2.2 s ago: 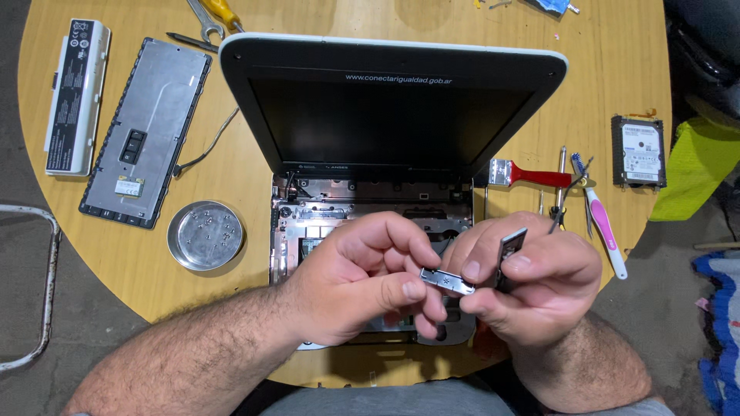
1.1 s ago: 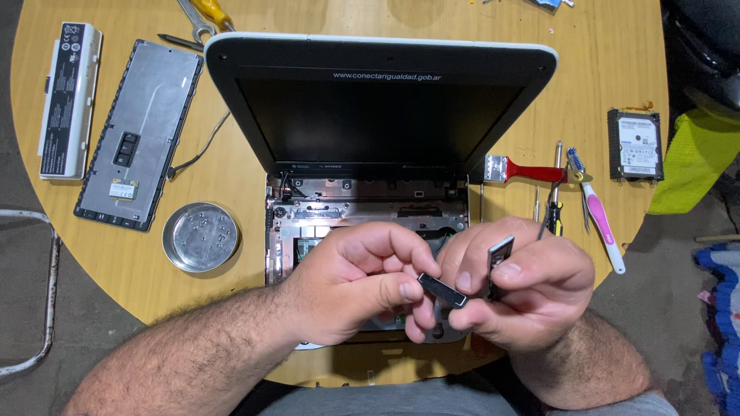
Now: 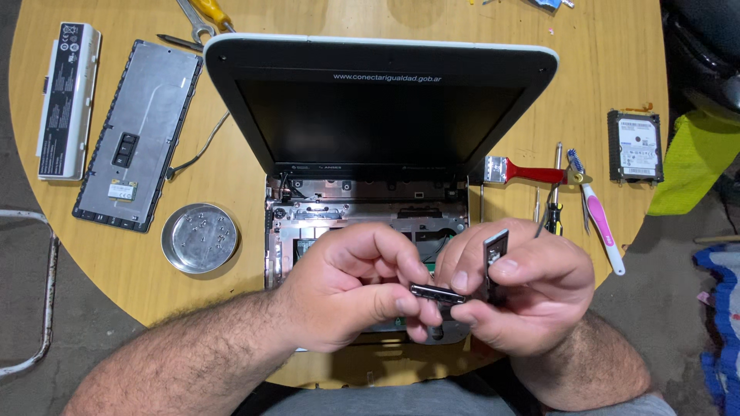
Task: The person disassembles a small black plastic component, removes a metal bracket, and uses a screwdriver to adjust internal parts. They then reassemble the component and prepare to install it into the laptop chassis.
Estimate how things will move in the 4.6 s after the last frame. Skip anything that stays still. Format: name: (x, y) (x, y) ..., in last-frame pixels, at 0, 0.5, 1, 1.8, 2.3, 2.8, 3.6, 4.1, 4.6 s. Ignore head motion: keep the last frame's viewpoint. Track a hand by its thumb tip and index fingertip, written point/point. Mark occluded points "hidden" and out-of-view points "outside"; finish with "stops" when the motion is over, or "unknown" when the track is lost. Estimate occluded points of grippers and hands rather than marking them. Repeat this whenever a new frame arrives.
long black plastic module with cable: (494, 260) (473, 244) (478, 248) (472, 252) (475, 256) (464, 231) (461, 221) (457, 223) (468, 236)
small black plastic cover: (438, 294) (434, 288) (430, 291) (426, 291) (431, 297) (439, 267) (431, 242) (427, 245) (434, 249)
left hand: (415, 301)/(414, 279) (417, 300)/(418, 273) (410, 309)/(413, 285) (412, 309)/(409, 280) (414, 321)/(414, 291) (397, 320)/(387, 267) (372, 400)/(363, 403) (364, 398)/(354, 409) (400, 351)/(392, 342)
right hand: (461, 311)/(498, 272) (453, 296)/(476, 252) (451, 304)/(479, 254) (446, 303)/(476, 253) (447, 307)/(479, 255) (446, 277)/(472, 236) (437, 243)/(459, 211) (430, 254)/(450, 215) (435, 259)/(450, 241)

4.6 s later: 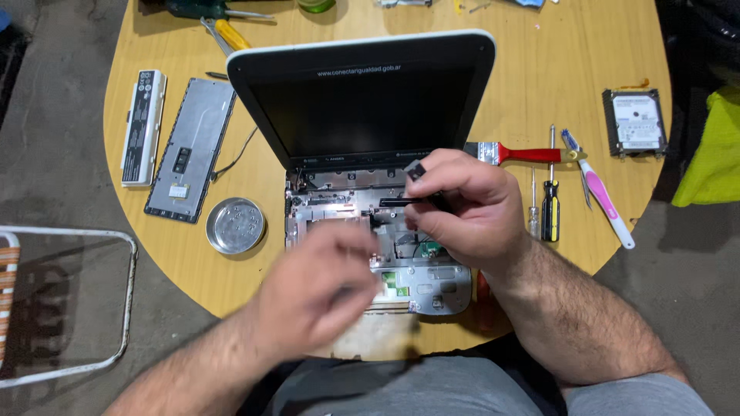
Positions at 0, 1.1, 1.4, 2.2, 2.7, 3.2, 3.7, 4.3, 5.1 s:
long black plastic module with cable: (428, 188) (411, 205) (408, 204) (410, 202) (417, 200) (423, 212) (418, 222) (416, 228) (417, 228)
small black plastic cover: (400, 201) (380, 177) (380, 179) (354, 163) (363, 184) (377, 188) (393, 197) (385, 196) (384, 200)
tiny metal bracket: hidden hidden (379, 186) (352, 173) (359, 194) (371, 198) (387, 207) (378, 206) (378, 211)
left hand: (376, 285)/(370, 281) (373, 189)/(367, 183) (384, 192)/(369, 189) (363, 181)/(345, 180) (369, 205)/(349, 196) (380, 209)/(362, 200) (395, 220)/(376, 208) (388, 216)/(369, 207) (387, 221)/(369, 209)
right hand: (404, 212)/(411, 191) (403, 214)/(401, 200) (398, 217)/(398, 194) (421, 226)/(433, 192) (437, 210)/(460, 176) (440, 231)/(483, 205) (428, 238)/(462, 213) (426, 248)/(459, 216) (428, 248)/(456, 216)

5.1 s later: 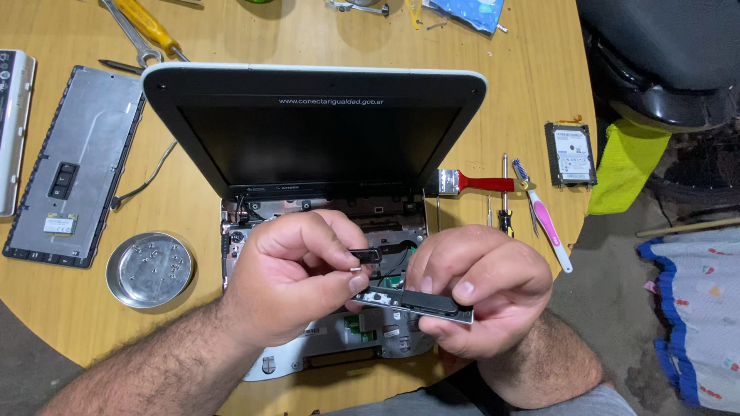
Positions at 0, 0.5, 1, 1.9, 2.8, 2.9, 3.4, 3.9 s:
long black plastic module with cable: (413, 304) (414, 305) (411, 300) (416, 281) (426, 282) (429, 270) (377, 272) (365, 274)
tiny metal bracket: (355, 269) (356, 278) (357, 272) (364, 286) (359, 255) (365, 250) hidden hidden
left hand: (365, 280)/(345, 268) (366, 286)/(348, 275) (356, 279)/(351, 268) (357, 282)/(357, 276) (354, 261)/(351, 251) (362, 270)/(361, 263) (383, 294)/(383, 276) (387, 284)/(378, 285)
right hand: (424, 325)/(463, 295) (429, 323)/(464, 295) (441, 313)/(473, 290) (448, 292)/(470, 278) (450, 304)/(483, 299) (456, 294)/(486, 284) (395, 298)/(416, 301) (398, 286)/(402, 281)

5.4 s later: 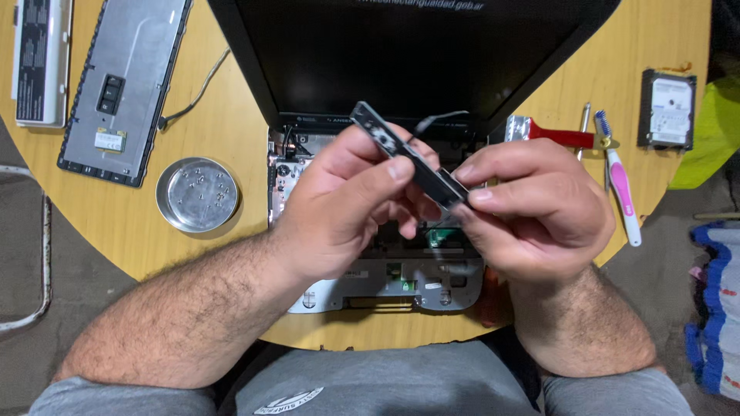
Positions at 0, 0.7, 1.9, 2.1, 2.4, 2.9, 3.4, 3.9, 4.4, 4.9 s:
long black plastic module with cable: (409, 158) (410, 173) (408, 171) (404, 158) (404, 159) (401, 153) (381, 118) (387, 125) (389, 130) (392, 130)
small black plastic cover: (458, 185) (449, 205) (436, 189) hidden hidden hidden hidden hidden hidden hidden
left hand: (404, 165)/(422, 153) (430, 197)/(432, 186) (436, 201)/(436, 179) (428, 182)/(428, 173) (428, 182)/(433, 161) (427, 178)/(429, 162) (405, 137)/(405, 127) (403, 147)/(397, 143) (408, 154)/(369, 166) (410, 157)/(385, 166)
right hand: (452, 210)/(478, 197) (454, 236)/(458, 228) (441, 217)/(451, 204) (424, 226)/(439, 161) (416, 216)/(427, 154) (426, 192)/(441, 172) (431, 226)/(431, 218) (426, 234)/(432, 232) (449, 250)/(447, 249) (445, 243)/(444, 246)

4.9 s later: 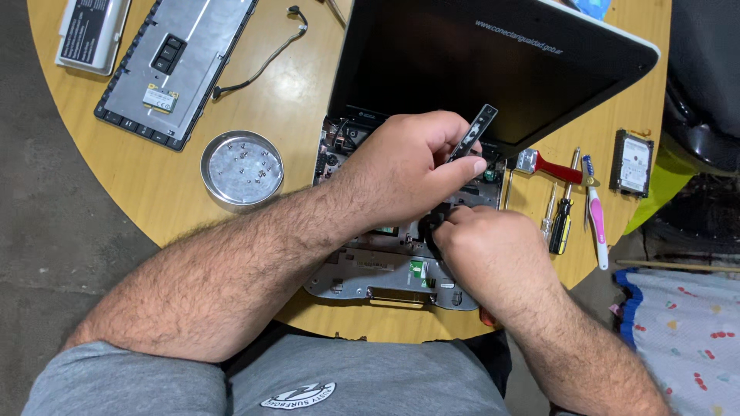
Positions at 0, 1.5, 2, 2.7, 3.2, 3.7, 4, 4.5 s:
long black plastic module with cable: (468, 139) (471, 143) (460, 143) (446, 148) (472, 160) (499, 192) stops
small black plastic cover: hidden (494, 181) (502, 178) (503, 171) (527, 194) (516, 190) (507, 190) (505, 187)
left hand: (479, 164)/(456, 169) (494, 180)/(496, 156) (488, 169)/(488, 157) (486, 170)/(480, 160) (498, 190)/(502, 166) (493, 215)/(497, 224) (490, 214)/(499, 217) (488, 213)/(504, 210)
right hand: (462, 249)/(462, 251) (492, 183)/(496, 174) (490, 190)/(505, 159) (479, 183)/(537, 144) (503, 197)/(548, 170) (495, 204)/(534, 169) (487, 204)/(525, 167) (487, 200)/(530, 166)

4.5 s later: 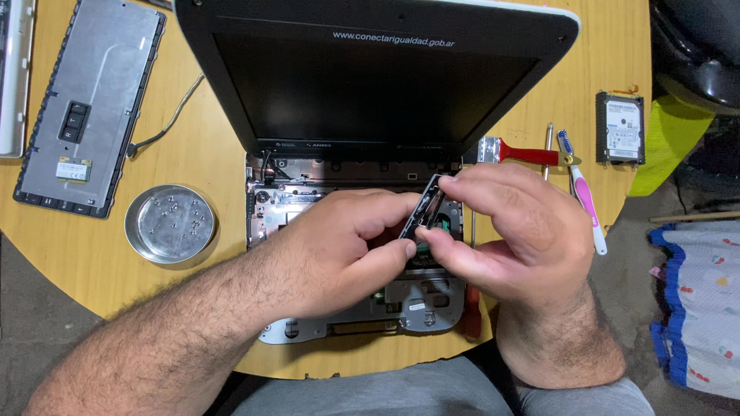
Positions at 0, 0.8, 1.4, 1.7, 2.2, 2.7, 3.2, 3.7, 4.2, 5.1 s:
long black plastic module with cable: (419, 214) (418, 214) (419, 212) (424, 215) (410, 202) (401, 195) (402, 193) (408, 190) (407, 192) (402, 191)
left hand: (411, 245)/(432, 236) (411, 246)/(412, 247) (414, 245)/(418, 246) (419, 250)/(428, 259) (417, 245)/(438, 221) (423, 223)/(411, 234) (417, 223)/(395, 235) (420, 218)/(413, 231) (419, 218)/(410, 230) (399, 222)/(444, 197)
right hand: (417, 224)/(451, 182) (418, 226)/(446, 182) (413, 224)/(448, 181) (428, 236)/(451, 181) (435, 239)/(445, 192) (420, 229)/(424, 188) (421, 226)/(432, 191) (418, 236)/(435, 192) (412, 216)/(422, 188) (419, 214)/(444, 180)

